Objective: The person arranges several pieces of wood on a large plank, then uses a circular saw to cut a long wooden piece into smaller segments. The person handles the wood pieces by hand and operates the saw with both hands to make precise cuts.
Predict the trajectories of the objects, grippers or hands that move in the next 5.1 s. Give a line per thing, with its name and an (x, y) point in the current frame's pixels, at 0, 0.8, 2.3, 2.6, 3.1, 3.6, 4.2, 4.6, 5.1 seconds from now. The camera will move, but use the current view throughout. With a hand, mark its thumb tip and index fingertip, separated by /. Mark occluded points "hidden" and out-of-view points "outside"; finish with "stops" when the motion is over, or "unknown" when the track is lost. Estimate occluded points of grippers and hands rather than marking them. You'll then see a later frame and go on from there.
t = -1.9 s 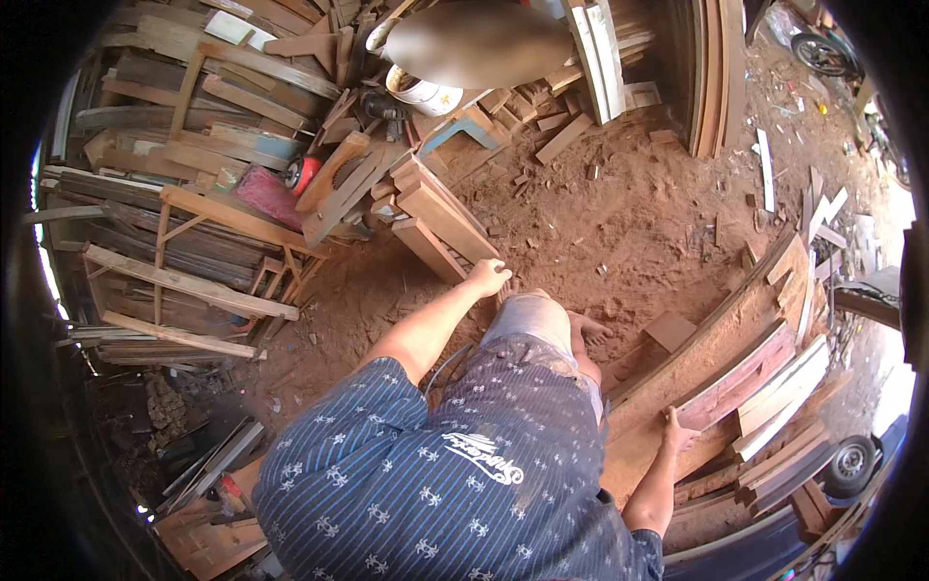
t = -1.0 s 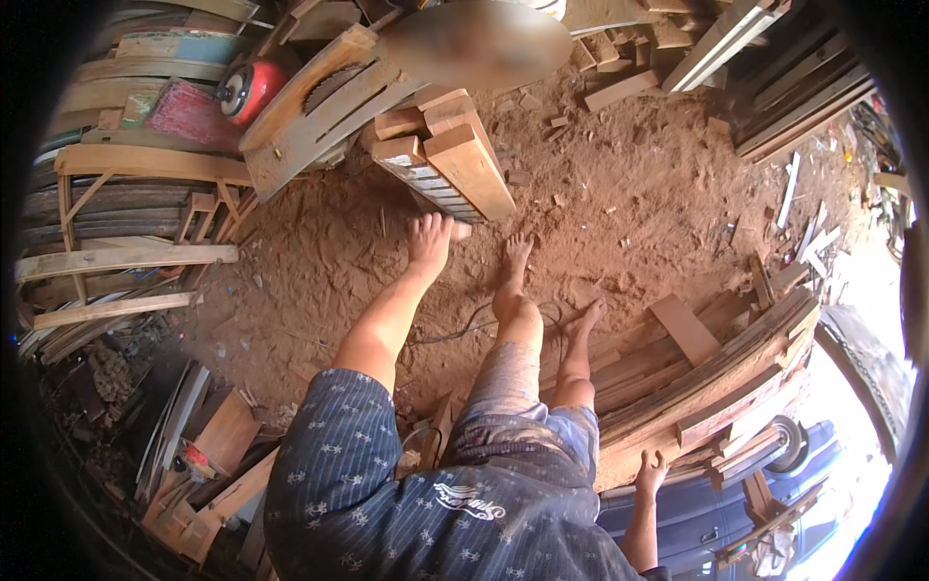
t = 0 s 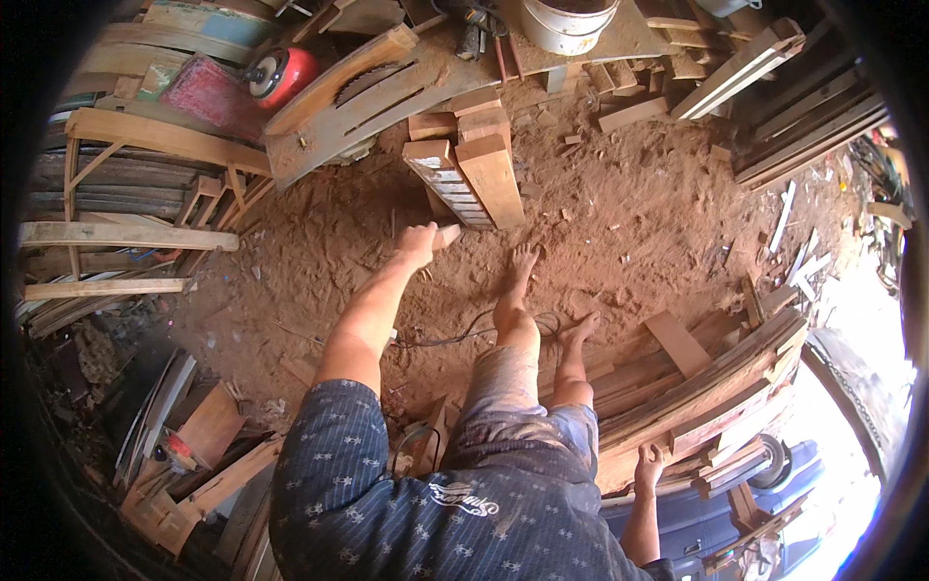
short flat brown board: (440, 238) (422, 204) hidden hidden hidden hidden hidden hidden hidden
thick orange-brown wooden block: (492, 180) (512, 244) (647, 390) (647, 390) (647, 390) (647, 390) (647, 390) (647, 390) hidden
wide plank with one reddish and one grey face: (718, 418) (718, 418) (723, 408) (728, 443) (707, 444) (706, 438) (715, 426) (747, 436) (750, 429)
left hand: (424, 245)/(429, 229) (515, 304)/(511, 256) (646, 314)/(644, 286) (697, 416)/(689, 397) (688, 454)/(675, 441) (687, 448)/(677, 434) (703, 439)/(691, 431) (696, 386)/(688, 368) (632, 354)/(622, 341)
right hand: (641, 446)/(653, 444) (630, 451)/(641, 450) (669, 410)/(687, 429) (692, 465)/(693, 445) (680, 465)/(679, 449) (681, 464)/(680, 446) (697, 454)/(693, 440) (736, 456)/(731, 447) (670, 455)/(666, 467)

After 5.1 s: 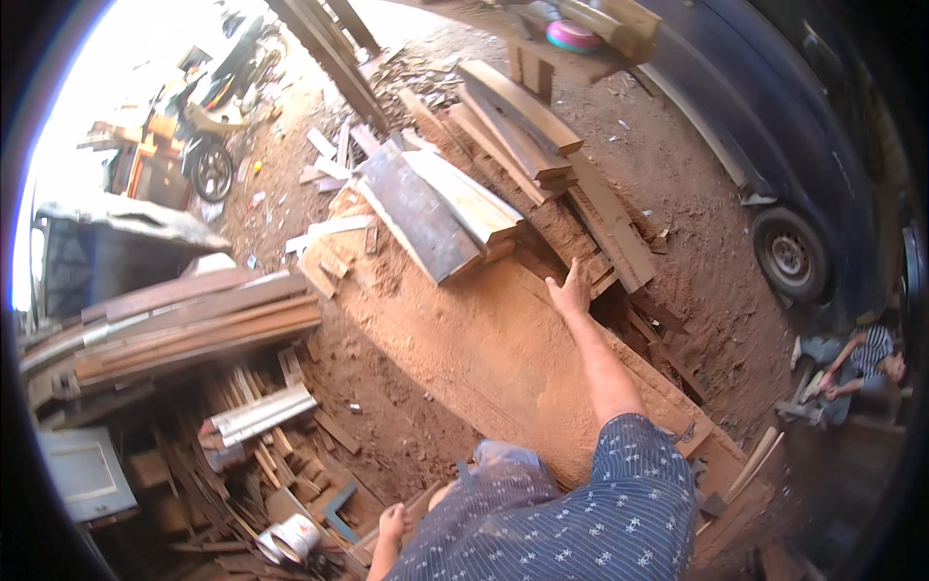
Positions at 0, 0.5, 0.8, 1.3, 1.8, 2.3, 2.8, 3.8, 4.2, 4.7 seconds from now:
slotted wooden rail dusted with sawdust: (563, 235) (563, 235) (558, 223) (556, 220) (540, 249) (530, 322) (443, 324) (435, 328) stops
long slotted wooden rail with dark back: (610, 221) (610, 221) (610, 221) (610, 221) (610, 221) (610, 221) (610, 221) (590, 239) (587, 248) (592, 222)
left hand: (401, 504)/(404, 505) (376, 475)/(371, 471) (386, 498)/(381, 496) (378, 485)/(375, 480) (394, 473)/(390, 468) (421, 436)/(419, 428) (399, 463)/(395, 458) (373, 433)/(373, 433) (388, 422)/(382, 417) (388, 461)/(385, 458)
right hand: (545, 278)/(572, 256) (556, 267)/(582, 227) (555, 266)/(583, 229) (561, 273)/(586, 231) (538, 292)/(568, 267) (549, 390)/(558, 350) (455, 371)/(456, 338) (593, 277)/(615, 263) (574, 281)/(593, 271) (595, 238)/(622, 236)

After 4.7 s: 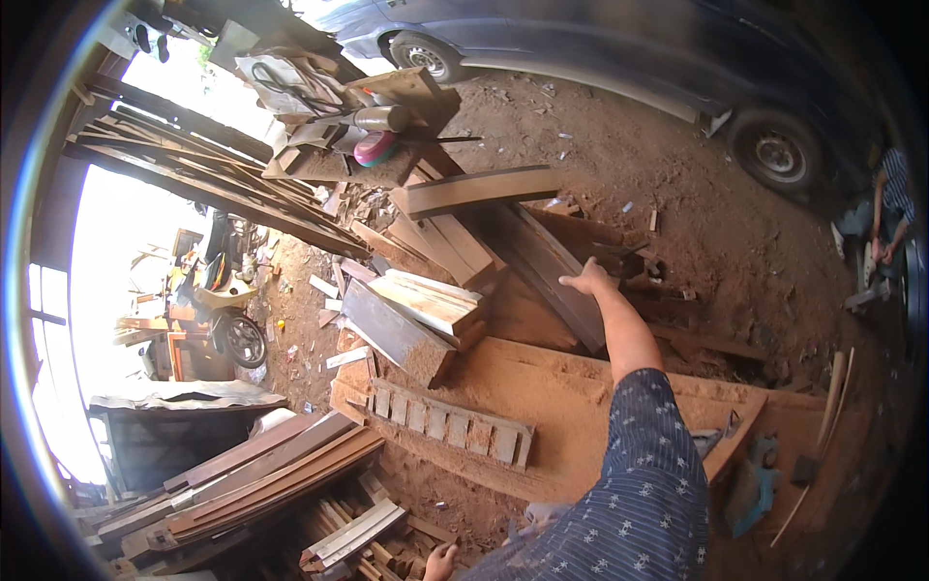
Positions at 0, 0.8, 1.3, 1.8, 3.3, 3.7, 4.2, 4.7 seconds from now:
long slotted wooden rail with dark back: (544, 269) (544, 253) (544, 253) (544, 253) (540, 268) (535, 290) (422, 427) (436, 427)
pale tan board with a notch hole: (447, 244) (445, 232) (408, 260) (443, 266) hidden hidden hidden hidden
wide pinkish-tan board: hidden hidden (447, 230) (449, 213) (430, 279) stops
left hand: (457, 545)/(457, 543) (455, 553)/(452, 548) (465, 561)/(465, 560) (458, 557)/(458, 555) (454, 556)/(453, 553) (477, 560)/(477, 558) (454, 558)/(454, 554) (388, 580)/(387, 563)
right hand: (562, 279)/(592, 259) (461, 235)/(484, 203) (430, 290)/(438, 246) (480, 263)/(482, 228) (544, 295)/(566, 269) (557, 304)/(571, 284) (428, 422)/(435, 405) (414, 525)/(425, 528)

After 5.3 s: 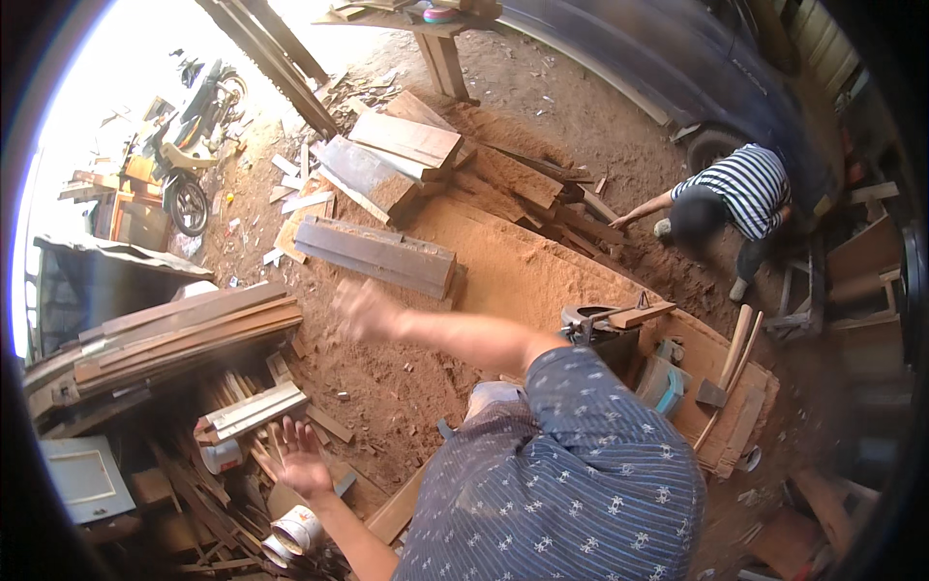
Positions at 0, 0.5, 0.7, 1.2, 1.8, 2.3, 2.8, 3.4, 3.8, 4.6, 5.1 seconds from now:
dark rebated wooden plank: hidden (602, 149) (602, 149) (602, 149) (659, 138) (537, 140) (399, 142) (379, 144) stops
left hand: (265, 457)/(282, 426) (391, 481)/(396, 491) (374, 485)/(381, 495) (367, 481)/(371, 485) (362, 481)/(363, 488) (366, 477)/(370, 482) (378, 484)/(381, 488) (372, 443)/(372, 450) (363, 426)/(362, 434) (356, 419)/(356, 429) (361, 438)/(365, 447)
right hand: (343, 329)/(338, 309) (602, 204)/(615, 209) (610, 212)/(625, 221) (642, 190)/(685, 197) (660, 164)/(677, 177) (553, 140)/(555, 141) (400, 130)/(401, 115) (530, 142)/(544, 139) (479, 139)/(483, 133) (545, 157)/(559, 165) (553, 156)/(564, 157)

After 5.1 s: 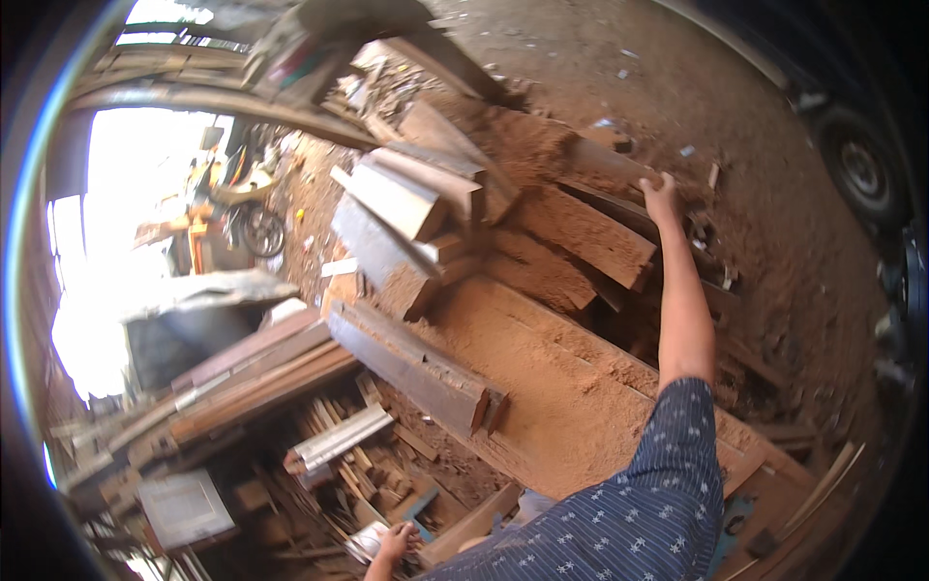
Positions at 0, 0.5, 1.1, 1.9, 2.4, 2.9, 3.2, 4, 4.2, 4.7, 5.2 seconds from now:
wide plank with one reddish and one grey face: (380, 256) (380, 256) (380, 256) (373, 252) (385, 196) stops
long slotted wooden rail with dark back: (406, 366) (406, 366) (395, 369) (420, 349) (416, 349) (420, 347) (374, 358) (365, 424) (376, 428) (382, 437) (371, 443)
left hand: (411, 525)/(417, 528) (440, 538)/(449, 540) (445, 515)/(451, 509) (421, 367)/(405, 371) (423, 365)/(405, 369) (426, 379)/(447, 383) (370, 389)/(383, 381) (331, 429)/(349, 411) (340, 424)/(355, 406) (387, 478)/(401, 464) (387, 493)/(396, 476)
right hand: (641, 179)/(658, 172) (426, 408)/(429, 348) (417, 425)/(409, 372) (389, 287)/(389, 234) (409, 217)/(400, 180) (433, 368)/(456, 342) (379, 375)/(400, 373) (389, 444)/(409, 432) (382, 437)/(404, 432) (393, 428)/(409, 429) (384, 438)/(399, 436)

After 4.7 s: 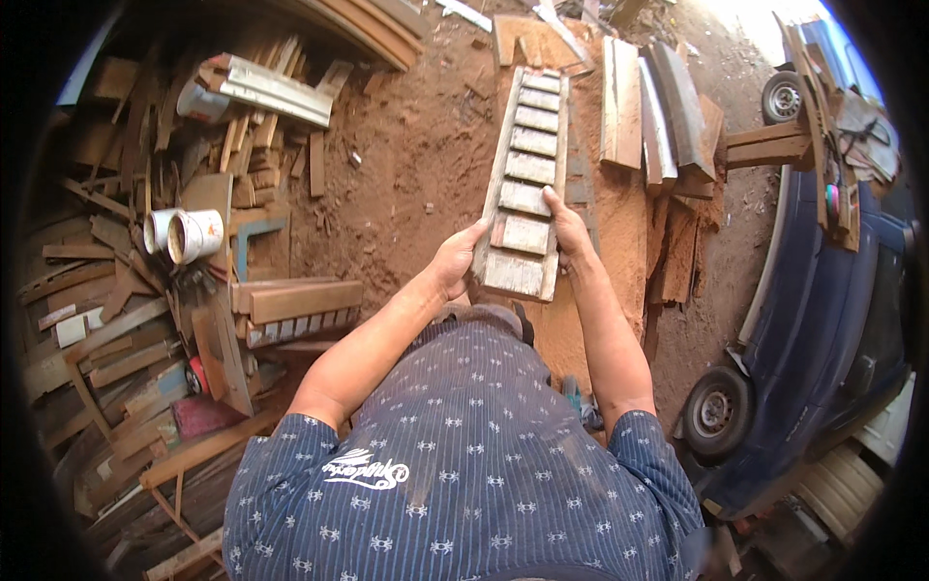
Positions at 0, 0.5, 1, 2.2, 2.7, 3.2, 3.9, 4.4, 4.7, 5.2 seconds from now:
slotted wooden rail dusted with sawdust: (579, 196) (579, 196) (579, 196) (579, 196) (579, 196) (579, 196) (523, 116) (523, 109) (539, 126) (528, 102)
long slotted wooden rail with dark back: (525, 182) (525, 179) (513, 180) (469, 141) (516, 135) (651, 122) (640, 126) stops
left hand: (487, 218)/(511, 222) (482, 234)/(498, 227) (470, 223)/(489, 234) (362, 207)/(352, 208) (435, 190)/(430, 199) (439, 204)/(432, 204) (502, 175)/(527, 188) (493, 158)/(499, 176) (509, 149)/(523, 177) (482, 109)/(540, 119)
right hand: (546, 191)/(527, 198) (544, 192)/(516, 192) (525, 195)/(515, 202) (450, 156)/(466, 148) (525, 110)/(540, 117) (625, 111)/(651, 106) (534, 122)/(528, 119) (534, 138)/(528, 143) (539, 141)/(539, 139) (516, 168)/(547, 147)

